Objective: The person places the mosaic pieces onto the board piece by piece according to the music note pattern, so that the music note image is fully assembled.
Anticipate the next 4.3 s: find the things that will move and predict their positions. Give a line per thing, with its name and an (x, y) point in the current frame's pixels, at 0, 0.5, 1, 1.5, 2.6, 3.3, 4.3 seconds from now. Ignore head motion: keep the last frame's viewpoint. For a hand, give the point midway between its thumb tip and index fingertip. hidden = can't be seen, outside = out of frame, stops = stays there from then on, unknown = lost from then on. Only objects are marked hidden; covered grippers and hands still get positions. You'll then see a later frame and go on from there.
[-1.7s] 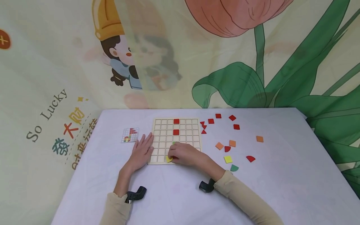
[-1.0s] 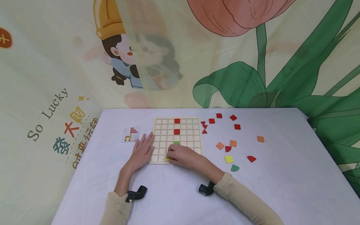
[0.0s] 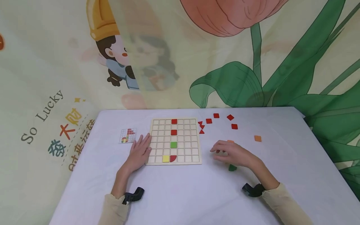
yellow square tile: (226, 159) (226, 159) (226, 158) (225, 156) (168, 152) (165, 153) (165, 153)
right hand: (212, 157) (223, 160) (225, 163) (223, 159) (168, 155) (164, 156) (163, 156)

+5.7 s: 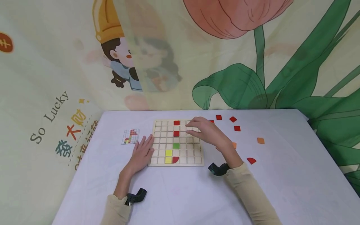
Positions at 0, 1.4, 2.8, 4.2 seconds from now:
red square tile: (237, 128) (237, 128) (237, 128) (185, 129)
right hand: (186, 131) (237, 123) (235, 130) (183, 131)

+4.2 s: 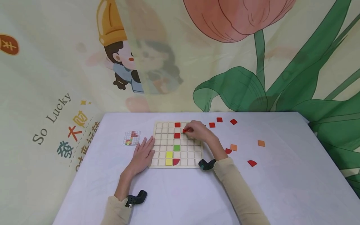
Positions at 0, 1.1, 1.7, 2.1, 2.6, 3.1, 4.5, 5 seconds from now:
right hand: (184, 132) (181, 131) (181, 131) (184, 125) (211, 129) (231, 133) (225, 151) (226, 151)

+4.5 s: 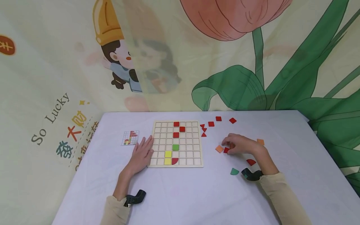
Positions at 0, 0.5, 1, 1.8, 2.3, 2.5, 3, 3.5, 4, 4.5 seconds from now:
red quarter-circle tile: (226, 150) (227, 147) (224, 137) (221, 137) (214, 140) (205, 141) (171, 139) (161, 138) (161, 144) (162, 145)
right hand: (224, 150) (225, 150) (220, 141) (219, 140) (211, 141) (203, 143) (169, 140) (160, 138) (158, 144) (159, 146)

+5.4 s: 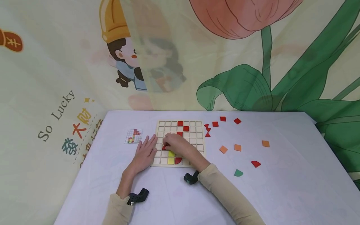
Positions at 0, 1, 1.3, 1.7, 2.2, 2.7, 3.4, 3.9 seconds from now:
right hand: (163, 150) (218, 109) (220, 110) (220, 111) (232, 115) (207, 128) stops

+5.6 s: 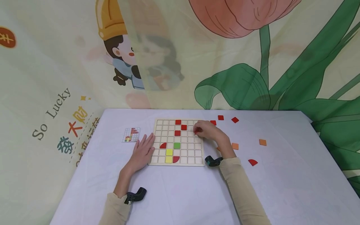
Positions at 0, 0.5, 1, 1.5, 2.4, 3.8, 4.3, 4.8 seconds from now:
small red triangle tile: (205, 124) (205, 124) (205, 124) (205, 124) (204, 123) (196, 120) (188, 121) (184, 121)
right hand: (194, 134) (195, 136) (192, 134) (222, 118) (202, 125) (192, 122) (185, 123) (182, 123)

